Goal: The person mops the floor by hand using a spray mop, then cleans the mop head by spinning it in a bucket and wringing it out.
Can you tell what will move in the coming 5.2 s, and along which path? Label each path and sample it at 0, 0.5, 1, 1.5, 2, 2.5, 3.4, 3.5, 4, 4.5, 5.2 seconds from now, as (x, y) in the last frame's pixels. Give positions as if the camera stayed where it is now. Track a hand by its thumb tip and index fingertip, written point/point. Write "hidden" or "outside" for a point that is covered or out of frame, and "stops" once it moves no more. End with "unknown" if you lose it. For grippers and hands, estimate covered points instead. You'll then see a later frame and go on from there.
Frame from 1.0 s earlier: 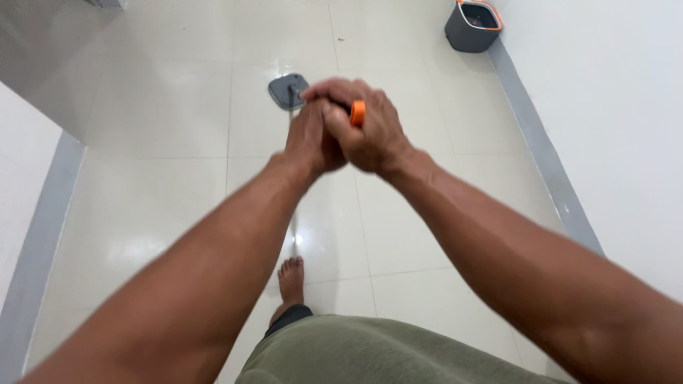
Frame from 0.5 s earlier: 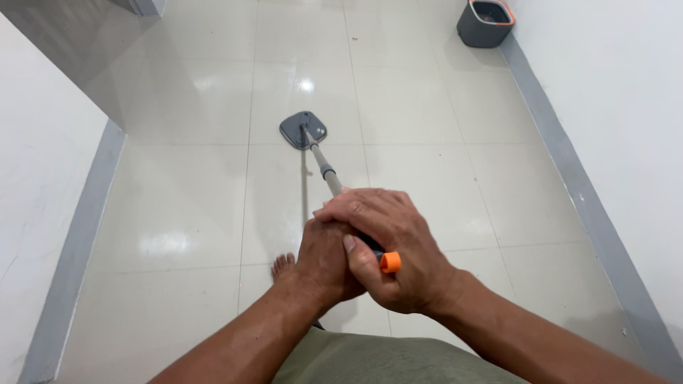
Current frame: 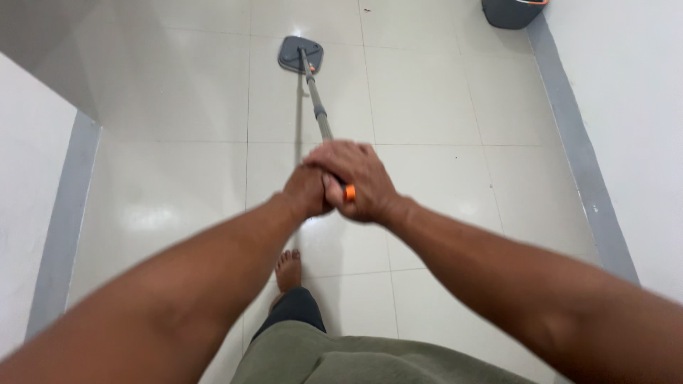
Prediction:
gray flat mop with orange handle tip: (317, 103) (312, 89) (312, 97) (317, 89) (309, 97) (292, 99) (311, 93) (311, 93) (293, 92) (289, 85) (299, 95)
left hand: (351, 186)/(354, 168) (352, 136)/(352, 131) (345, 158)/(338, 156) (370, 162)/(361, 155) (344, 157)/(341, 142) (340, 130)/(339, 122) (359, 163)/(349, 160) (355, 172)/(347, 159) (334, 152)/(333, 142) (332, 126)/(332, 121) (350, 162)/(337, 156)
right hand: (332, 186)/(312, 163) (334, 123)/(319, 104) (330, 142)/(312, 120) (343, 145)/(320, 113) (329, 154)/(308, 129) (317, 118)/(304, 103) (329, 145)/(308, 115) (330, 150)/(308, 117) (318, 145)/(297, 124) (310, 119)/(298, 103) (321, 140)/(301, 113)

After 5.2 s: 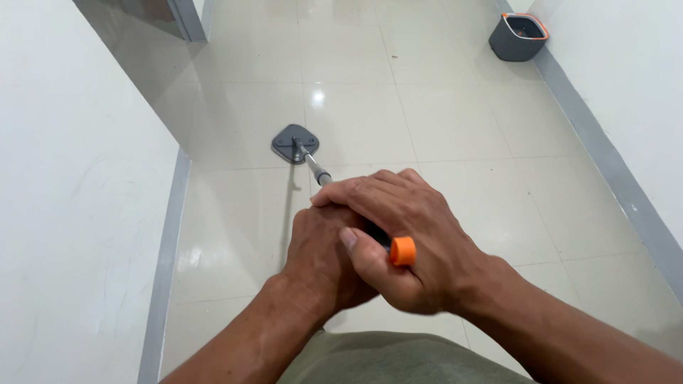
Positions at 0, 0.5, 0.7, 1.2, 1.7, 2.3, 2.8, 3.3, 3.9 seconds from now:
gray flat mop with orange handle tip: (318, 171) (308, 157) (299, 160) (298, 159) (291, 159) (328, 155) (298, 152) (293, 150) (290, 171)
left hand: (391, 245)/(373, 238) (370, 227)/(360, 219) (351, 216)/(350, 206) (352, 210)/(347, 190) (348, 225)/(338, 213) (402, 243)/(390, 223) (357, 207)/(355, 188) (353, 201)/(349, 184) (359, 228)/(350, 219)
right hand: (362, 248)/(326, 203) (346, 241)/(307, 200) (332, 231)/(299, 197) (321, 214)/(303, 192) (321, 232)/(291, 199) (370, 250)/(332, 208) (330, 225)/(304, 195) (326, 210)/(304, 183) (330, 250)/(293, 209)

